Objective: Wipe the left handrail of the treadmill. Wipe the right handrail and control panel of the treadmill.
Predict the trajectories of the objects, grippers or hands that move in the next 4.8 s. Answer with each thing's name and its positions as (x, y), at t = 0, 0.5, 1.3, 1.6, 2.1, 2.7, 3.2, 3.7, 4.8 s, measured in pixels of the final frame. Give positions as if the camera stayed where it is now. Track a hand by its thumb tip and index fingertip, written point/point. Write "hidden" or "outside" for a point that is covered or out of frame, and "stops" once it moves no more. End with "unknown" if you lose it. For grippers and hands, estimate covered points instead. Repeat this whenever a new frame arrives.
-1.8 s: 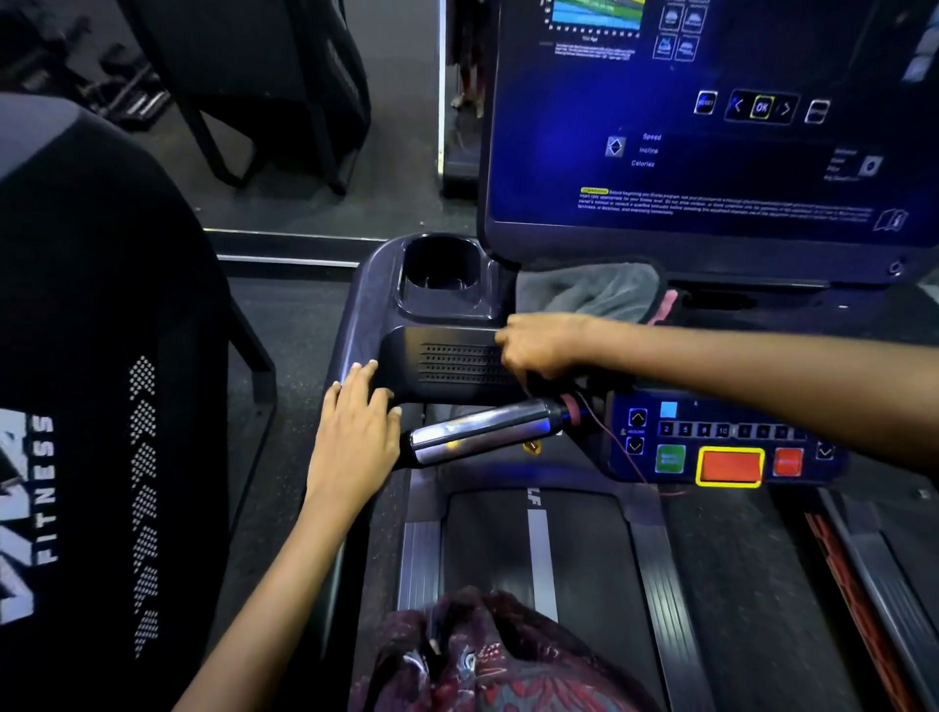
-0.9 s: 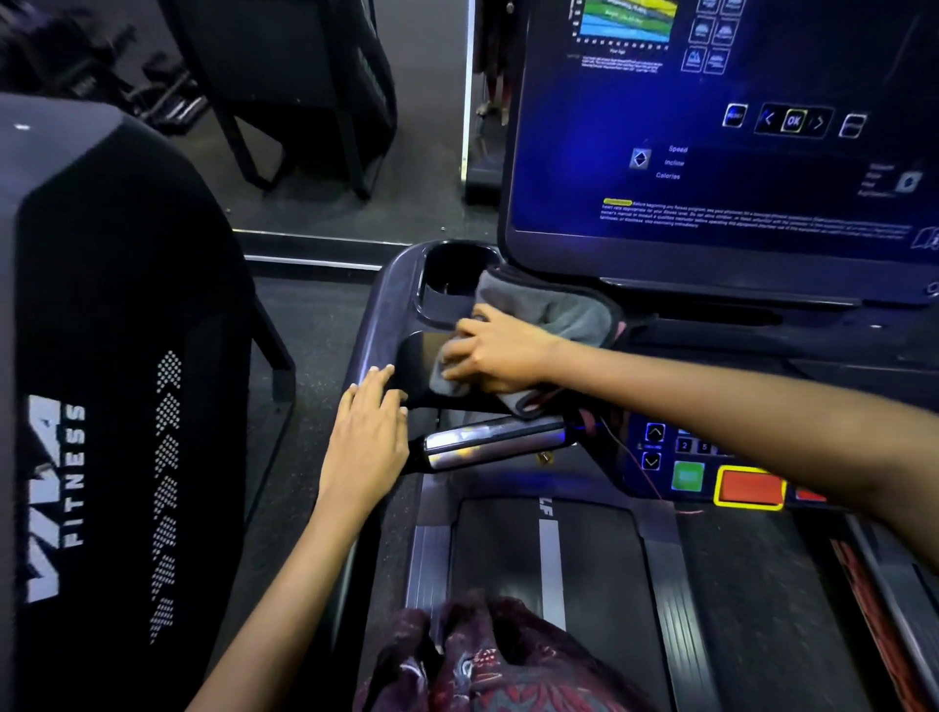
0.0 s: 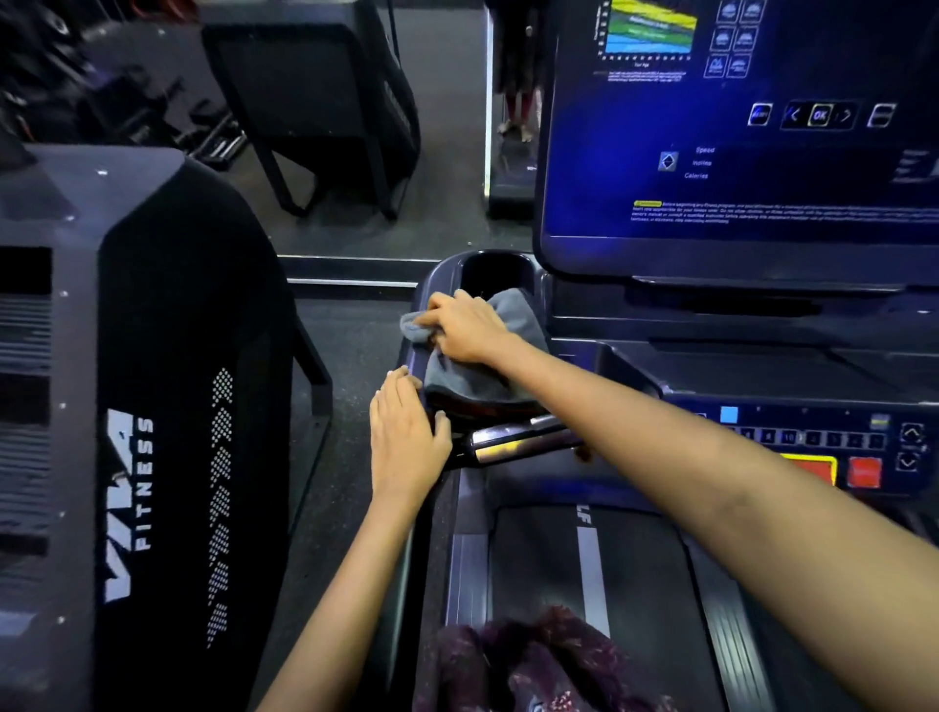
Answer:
grey and pink cleaning cloth: (478, 349) (472, 377) (485, 433) (462, 598) (453, 676) (441, 598) (447, 583) (535, 707) outside
left hand: (437, 424)/(419, 395) (469, 545)/(421, 493) outside outside/(386, 709) (434, 694)/(381, 599) (411, 665)/(380, 594) (401, 661)/(378, 594) (474, 630)/(428, 646) outside
right hand: (435, 333)/(413, 323) (429, 368)/(392, 364) (403, 478)/(386, 473) (403, 546)/(375, 516) (427, 617)/(426, 559) (453, 521)/(447, 484) (455, 511)/(438, 483) (493, 666)/(492, 581) outside

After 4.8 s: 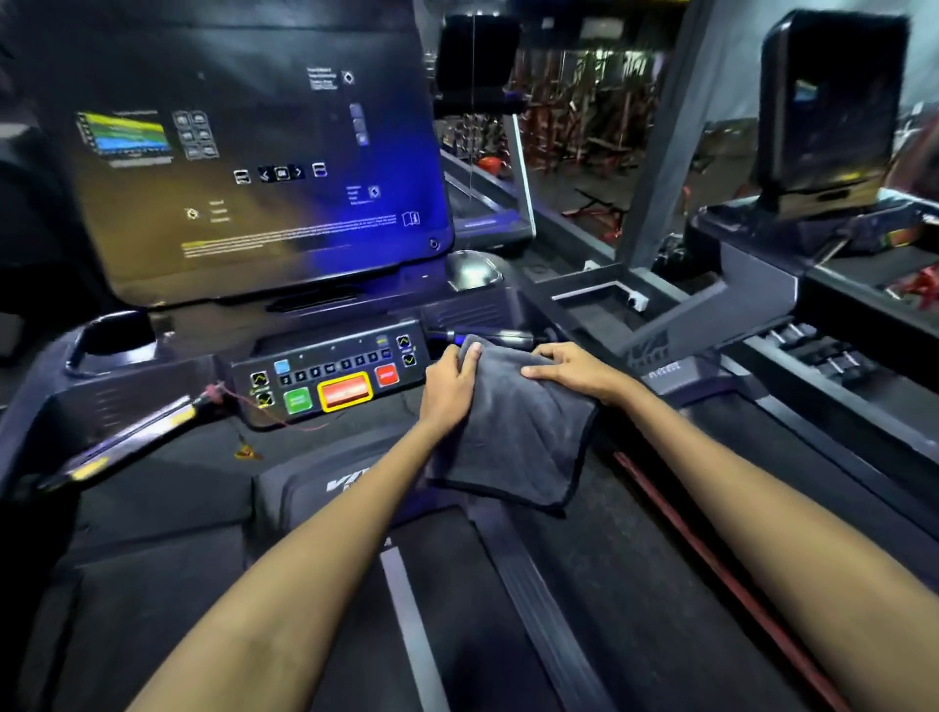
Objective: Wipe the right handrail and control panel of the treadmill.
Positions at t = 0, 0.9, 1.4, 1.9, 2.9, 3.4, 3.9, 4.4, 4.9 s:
grey and pink cleaning cloth: (514, 423) (515, 286) (509, 284) (505, 275) (506, 271) (491, 266) (488, 270) (499, 270) (506, 268)
left hand: (477, 341)/(468, 371) (475, 290)/(482, 283) (469, 287)/(463, 285) (462, 306)/(456, 299) (463, 306)/(456, 288) (463, 305)/(455, 285) (476, 302)/(453, 277) stops
right hand: (523, 371)/(534, 375) (494, 256)/(500, 245) (465, 284)/(459, 270) (465, 277)/(445, 277) (464, 271)/(448, 264) (448, 258)/(436, 253) (442, 267)/(433, 261) (457, 267)/(447, 258) (465, 261)/(456, 252)

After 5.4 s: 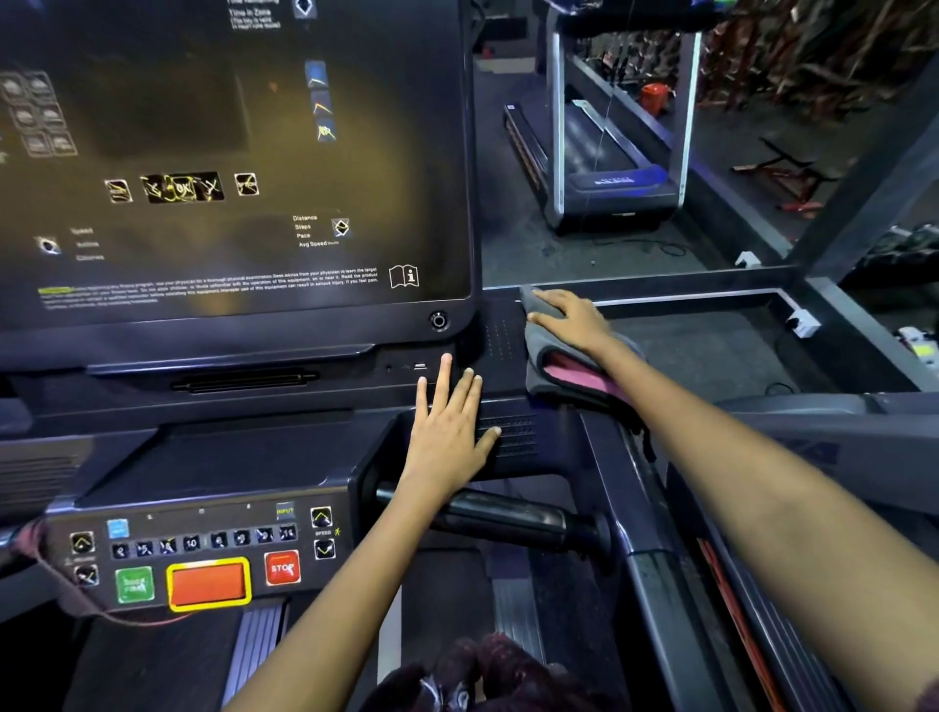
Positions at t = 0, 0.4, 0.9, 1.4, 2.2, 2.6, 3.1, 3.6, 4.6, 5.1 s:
grey and pink cleaning cloth: (580, 360) (589, 371) (565, 350) (565, 369) (584, 421) (568, 438) (527, 436) (639, 439) (620, 397) (606, 364)
left hand: (499, 421)/(474, 366) (501, 427)/(473, 367) (497, 425)/(469, 362) (470, 414)/(465, 377) (470, 423)/(464, 376) (469, 469)/(447, 493) (462, 476)/(448, 508) (467, 477)/(451, 505) (534, 355)/(520, 325) (534, 356)/(518, 326)
right hand: (527, 319)/(532, 295) (539, 322)/(540, 301) (492, 330)/(481, 310) (486, 362)/(468, 338) (526, 440)/(504, 417) (490, 437)/(483, 413) (443, 421)/(436, 404) (554, 400)/(542, 383) (571, 345)/(558, 336) (569, 313)/(559, 301)

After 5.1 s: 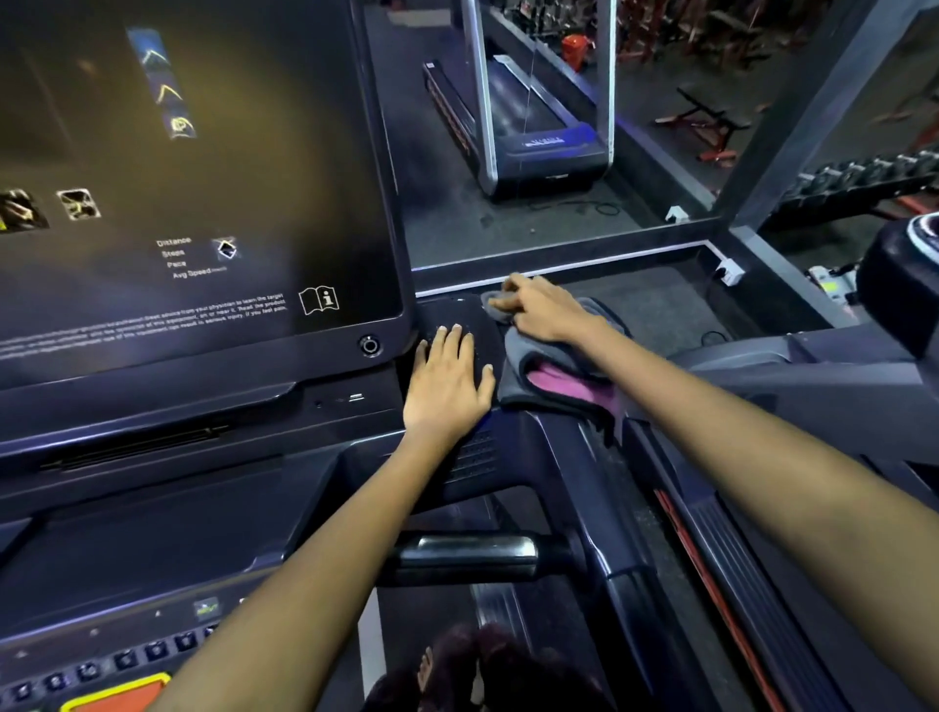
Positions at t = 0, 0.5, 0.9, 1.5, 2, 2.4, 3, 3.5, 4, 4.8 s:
grey and pink cleaning cloth: (560, 360) (562, 382) (601, 466) (646, 557) (592, 436) (629, 505) (607, 458) (522, 431) (516, 447) (491, 462)
left hand: (485, 363)/(463, 330) (486, 364)/(466, 332) (486, 364)/(465, 331) (485, 363)/(464, 331) (482, 364)/(464, 332) (483, 366)/(464, 331) (460, 404)/(456, 372) (386, 491)/(382, 508) (401, 525)/(396, 546) (399, 524)/(394, 542)
right hand: (517, 308)/(505, 296) (528, 353)/(513, 325) (556, 411)/(534, 383) (590, 516)/(569, 476) (541, 391)/(522, 366) (576, 476)/(541, 459) (539, 427)/(504, 418) (456, 456)/(424, 444) (433, 469)/(413, 456) (428, 501)/(408, 480)

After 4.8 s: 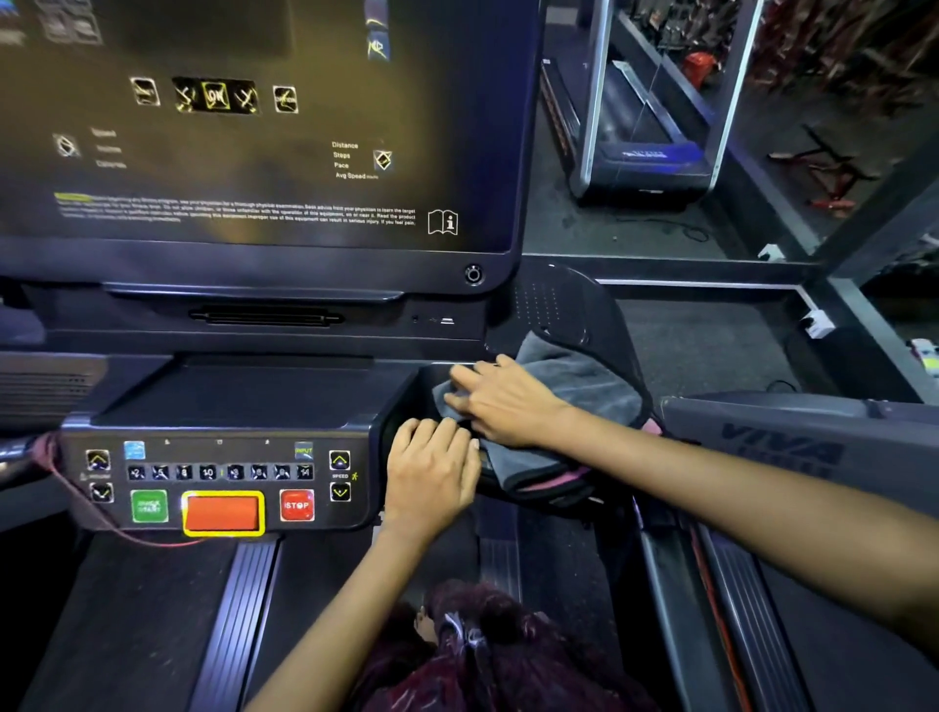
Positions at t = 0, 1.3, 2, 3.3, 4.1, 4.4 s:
grey and pink cleaning cloth: (550, 411) (539, 375) (652, 381) (691, 526) (686, 561) (656, 583)
left hand: (466, 431)/(455, 449) (464, 437)/(450, 437) (464, 437)/(449, 442) (465, 434)/(448, 445) (469, 439)/(446, 451) (453, 457)/(441, 457)
right hand: (486, 431)/(472, 409) (466, 388)/(442, 383) (574, 402)/(570, 397) (615, 514)/(612, 517) (619, 503)/(604, 473) (560, 517)/(560, 497)

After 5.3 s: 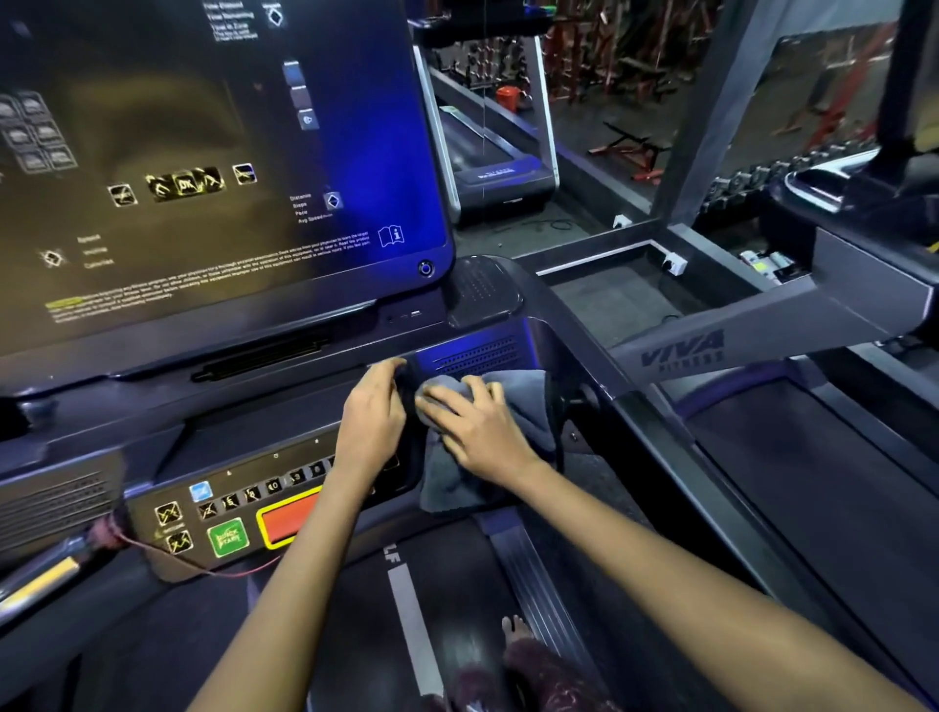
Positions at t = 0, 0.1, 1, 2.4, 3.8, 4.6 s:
grey and pink cleaning cloth: (487, 437) (525, 439) (514, 448) (729, 492) (654, 423) (703, 462)
left hand: (385, 391)/(400, 368) (387, 395)/(399, 369) (444, 402)/(443, 397) (502, 410)/(468, 397) (557, 398)/(514, 403) (556, 396)/(514, 403)
right hand: (453, 430)/(431, 397) (490, 431)/(467, 396) (469, 443)/(474, 410) (677, 426)/(665, 401) (618, 383)/(592, 367) (649, 451)/(625, 433)

